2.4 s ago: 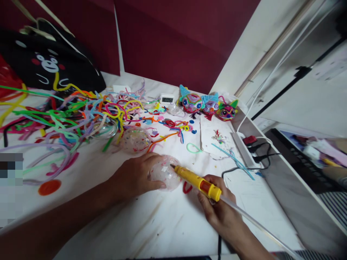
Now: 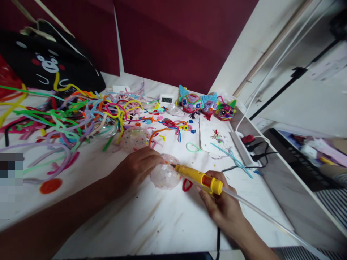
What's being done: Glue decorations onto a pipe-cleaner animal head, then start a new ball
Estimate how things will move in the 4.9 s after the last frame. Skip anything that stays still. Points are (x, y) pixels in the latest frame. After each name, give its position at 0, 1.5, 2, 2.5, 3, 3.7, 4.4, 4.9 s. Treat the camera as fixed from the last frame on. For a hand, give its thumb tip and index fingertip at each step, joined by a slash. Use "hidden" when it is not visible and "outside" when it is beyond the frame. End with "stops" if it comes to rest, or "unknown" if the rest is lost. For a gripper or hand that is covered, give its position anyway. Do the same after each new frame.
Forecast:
yellow hot glue gun: (202, 180) (212, 181) (218, 185) stops
long orange pipe cleaner: (154, 134) (159, 134) (159, 135) (159, 135) (168, 135) (178, 137) (185, 141) (188, 145)
left hand: (159, 163)/(166, 163) (162, 165)/(170, 165) (165, 167)/(170, 167) (164, 166)/(170, 164) (161, 158)/(164, 158) (166, 155)/(167, 148) (167, 155)/(172, 155) (168, 155)/(171, 152)
right hand: (201, 188)/(201, 181) (204, 190)/(192, 180) (184, 180)/(170, 166) (182, 176)/(170, 164) stops

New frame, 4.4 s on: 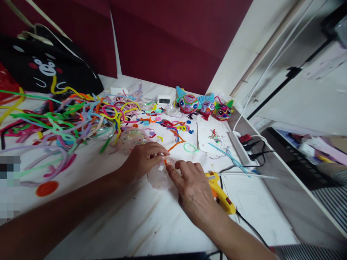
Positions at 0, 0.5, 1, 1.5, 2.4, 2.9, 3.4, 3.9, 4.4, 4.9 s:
long orange pipe cleaner: (183, 142) (185, 146) (185, 152) (185, 155) (184, 153) (185, 154) (184, 155) (184, 156) (185, 152) (174, 169)
left hand: (164, 155)/(169, 155) (165, 155)/(168, 153) (167, 157)/(174, 157) (164, 162)/(175, 161) (163, 162)/(169, 161) (162, 162)/(169, 162) stops
right hand: (180, 178)/(166, 166) (178, 178)/(167, 166) (178, 178)/(167, 165) (179, 179)/(167, 166) (179, 178)/(167, 165) (179, 178)/(167, 165) (180, 178)/(167, 165) (183, 177)/(170, 164) (180, 168)/(173, 165) (176, 175)/(170, 171)

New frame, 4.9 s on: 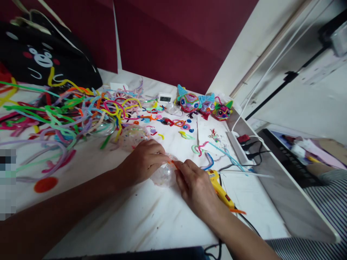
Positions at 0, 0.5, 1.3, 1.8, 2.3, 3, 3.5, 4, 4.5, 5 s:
long orange pipe cleaner: (176, 167) (223, 212) (223, 212) (169, 186) (153, 204) (156, 209) (156, 214) (154, 216) (154, 215) (160, 214)
left hand: (165, 159)/(170, 162) (165, 159)/(171, 162) (167, 161)/(169, 164) (168, 164)/(168, 165) (168, 165)/(169, 164) (168, 163)/(172, 165) (167, 164)/(171, 165) (165, 165)/(170, 155) (153, 175)/(171, 155) (152, 178)/(162, 146)
right hand: (178, 172)/(172, 168) (172, 174)/(167, 175) (170, 177)/(166, 176) (167, 193)/(163, 174) (157, 208)/(149, 189) (221, 200)/(219, 188) (199, 220)/(194, 207) (186, 200)/(182, 187) (174, 184)/(175, 177) (174, 171)/(172, 170)

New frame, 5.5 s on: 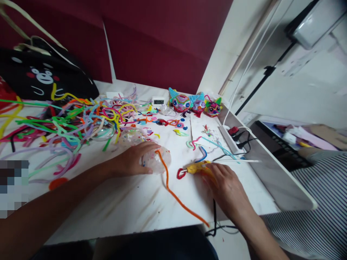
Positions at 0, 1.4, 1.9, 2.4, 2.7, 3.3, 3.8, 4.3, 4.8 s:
yellow hot glue gun: (204, 169) (231, 145) (245, 146) (240, 146) (215, 141) (197, 144) (187, 147) (187, 149) (188, 150)
long orange pipe cleaner: (172, 193) (191, 186) (191, 186) (191, 186) (191, 186) (180, 181) (177, 178) (177, 176) (175, 175)
short blue pipe-cleaner piece: (204, 154) (204, 154) (190, 145) (176, 137) (168, 131) stops
left hand: (151, 170)/(160, 148) (177, 165)/(176, 166) unknown
right hand: (206, 175)/(203, 168) (239, 163)/(238, 158) (254, 165)/(252, 161) (245, 165)/(244, 159) (224, 156)/(220, 147) (195, 155)/(199, 146) (189, 156)/(191, 147) (189, 157)/(190, 148) (189, 157)/(190, 150)

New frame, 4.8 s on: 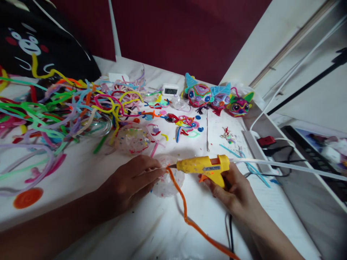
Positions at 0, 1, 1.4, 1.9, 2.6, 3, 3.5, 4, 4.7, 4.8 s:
yellow hot glue gun: (206, 167) (207, 167) (207, 166) (209, 166) (211, 166) (209, 162) (212, 156) stops
clear speckled plastic half-ball: (168, 178) (168, 174) (170, 174) (172, 170) (174, 169) (175, 169) (181, 158) stops
long orange pipe cleaner: (189, 222) (187, 213) (188, 214) (190, 208) (193, 208) (195, 210) (198, 190) (200, 188) stops
left hand: (154, 179)/(166, 175) (153, 184)/(165, 173) (158, 186)/(167, 172) (161, 184)/(171, 169) (162, 181)/(171, 166) (164, 178)/(173, 165) (172, 165)/(181, 155) stops
right hand: (208, 181)/(210, 169) (206, 177)/(209, 169) (205, 175)/(209, 168) (205, 176)/(209, 170) (207, 176)/(213, 167) (205, 174)/(210, 166) (208, 165)/(214, 158) (212, 165)/(218, 159) (212, 164)/(216, 161) (210, 163)/(214, 160)

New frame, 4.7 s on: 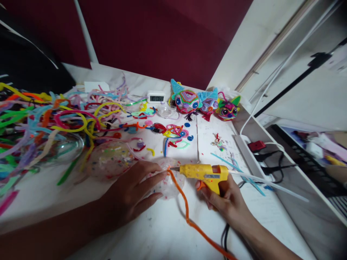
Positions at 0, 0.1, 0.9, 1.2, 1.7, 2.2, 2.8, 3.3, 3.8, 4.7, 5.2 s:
yellow hot glue gun: (207, 174) (206, 173) (209, 176) (209, 178) (206, 175) (204, 173) (208, 174) (211, 179) (210, 179) (211, 177) (226, 184)
right hand: (203, 185)/(208, 177) (201, 184)/(206, 177) (206, 189)/(210, 180) (206, 190)/(211, 181) (203, 186)/(207, 177) (203, 185)/(208, 174) (208, 186)/(212, 174) (208, 191)/(214, 179) (209, 191)/(213, 179) (209, 189)/(214, 178) (224, 200)/(228, 189)

